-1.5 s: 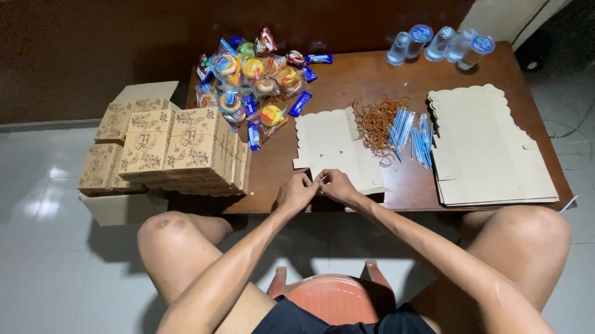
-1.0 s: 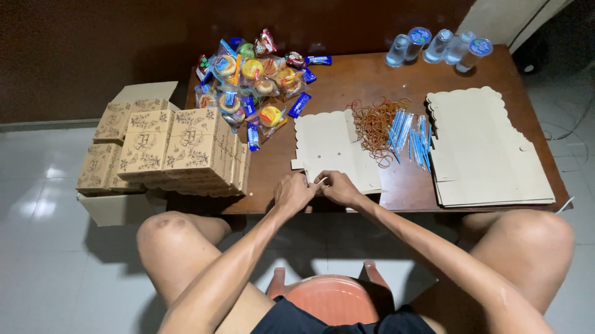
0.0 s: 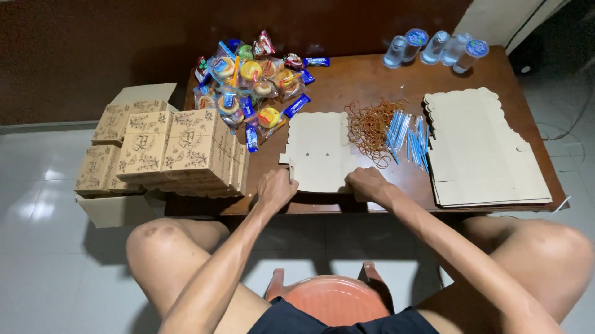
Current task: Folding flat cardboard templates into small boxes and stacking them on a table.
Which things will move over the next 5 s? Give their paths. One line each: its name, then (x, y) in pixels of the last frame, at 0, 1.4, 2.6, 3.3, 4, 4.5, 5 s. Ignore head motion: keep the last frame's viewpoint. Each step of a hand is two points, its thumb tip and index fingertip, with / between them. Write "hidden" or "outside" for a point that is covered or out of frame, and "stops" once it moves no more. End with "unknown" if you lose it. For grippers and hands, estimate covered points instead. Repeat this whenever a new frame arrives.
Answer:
left hand: (293, 183)/(286, 187) (321, 175)/(315, 175) (324, 198)/(340, 183) (314, 197)/(333, 177) (319, 189)/(329, 180) (324, 188)/(319, 171) (323, 184)/(322, 180)
right hand: (359, 195)/(353, 189) (338, 177)/(352, 165) (338, 180)/(348, 170) (337, 180)/(348, 170) (336, 181)/(345, 172) (327, 182)/(337, 170) (324, 182)/(336, 171)

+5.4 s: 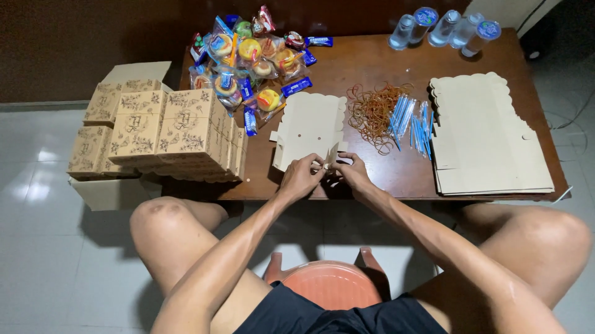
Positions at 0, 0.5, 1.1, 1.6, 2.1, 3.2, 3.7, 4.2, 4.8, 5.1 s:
right hand: (326, 168)/(337, 157) (324, 169)/(336, 159) (334, 170)/(336, 165) (333, 170)/(334, 165) (329, 171)/(333, 165) (330, 169)/(332, 166) (331, 167)/(332, 168) (328, 168)/(328, 170) stops

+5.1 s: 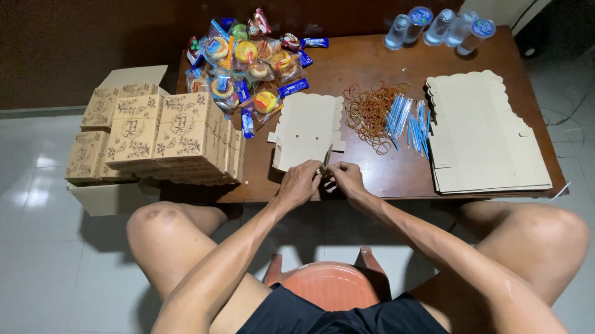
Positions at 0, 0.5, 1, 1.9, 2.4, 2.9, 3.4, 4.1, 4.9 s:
scalloped cardboard box template: (306, 138) (306, 139) (306, 138) (306, 138) (306, 138) (306, 139) (308, 138) (319, 149) (327, 149)
left hand: (319, 176)/(322, 170) (318, 178)/(321, 171) (319, 180)/(320, 173) (320, 182)/(322, 172) (320, 182)/(322, 173) (320, 182)/(321, 174) (322, 175)/(323, 163) (305, 161)/(283, 142) (307, 155)/(296, 151)
right hand: (326, 169)/(325, 172) (326, 165)/(325, 171) (327, 165)/(327, 170) (326, 164)/(329, 170) (325, 164)/(329, 170) (327, 165)/(330, 171) (329, 167)/(332, 172) (348, 175)/(359, 164) (327, 188)/(310, 176)

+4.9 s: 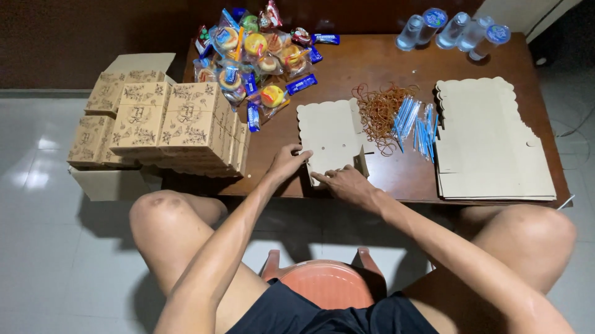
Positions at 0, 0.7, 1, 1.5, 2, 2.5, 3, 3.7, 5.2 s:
scalloped cardboard box template: (334, 148) (342, 147) (343, 149) (345, 155) (355, 151) (354, 156) (350, 157) stops
left hand: (314, 152)/(301, 148) (324, 174)/(323, 161) (321, 176)/(314, 177) (320, 178)/(317, 178) (321, 167)/(312, 155) (324, 168)/(321, 169) (319, 160)/(319, 160) (316, 160)/(318, 159) (319, 165)/(316, 163)
right hand: (331, 187)/(315, 173) (329, 190)/(329, 180) (328, 189)/(334, 176) (327, 168)/(317, 158) (332, 155)/(334, 151) (330, 160)/(329, 156) (324, 160)/(330, 159) (328, 166)/(336, 175) (326, 164)/(323, 163)

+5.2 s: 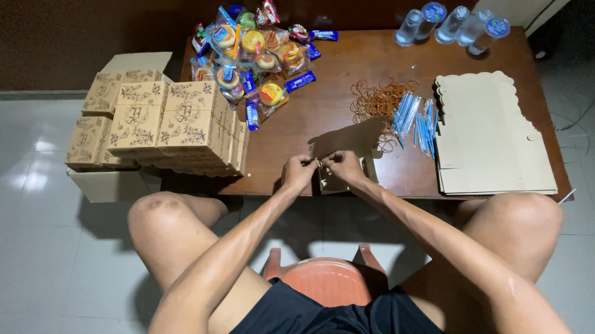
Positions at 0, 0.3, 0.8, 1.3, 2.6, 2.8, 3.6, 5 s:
scalloped cardboard box template: (347, 158) (348, 158) (337, 157) (323, 155) (297, 146) (300, 146) (316, 145) (303, 165)
left hand: (317, 163)/(315, 161) (320, 163)/(314, 160) (313, 160)/(307, 154) (299, 154)/(296, 150) (334, 161)/(327, 141) (332, 166)/(336, 154) (339, 182)/(342, 167) (329, 175)/(317, 179)
right hand: (324, 162)/(322, 161) (322, 163)/(323, 163) (316, 174)/(316, 170) (362, 140)/(365, 138) (337, 147)/(338, 147) (337, 147)/(335, 145) (336, 156)/(344, 149) (332, 166)/(335, 168)

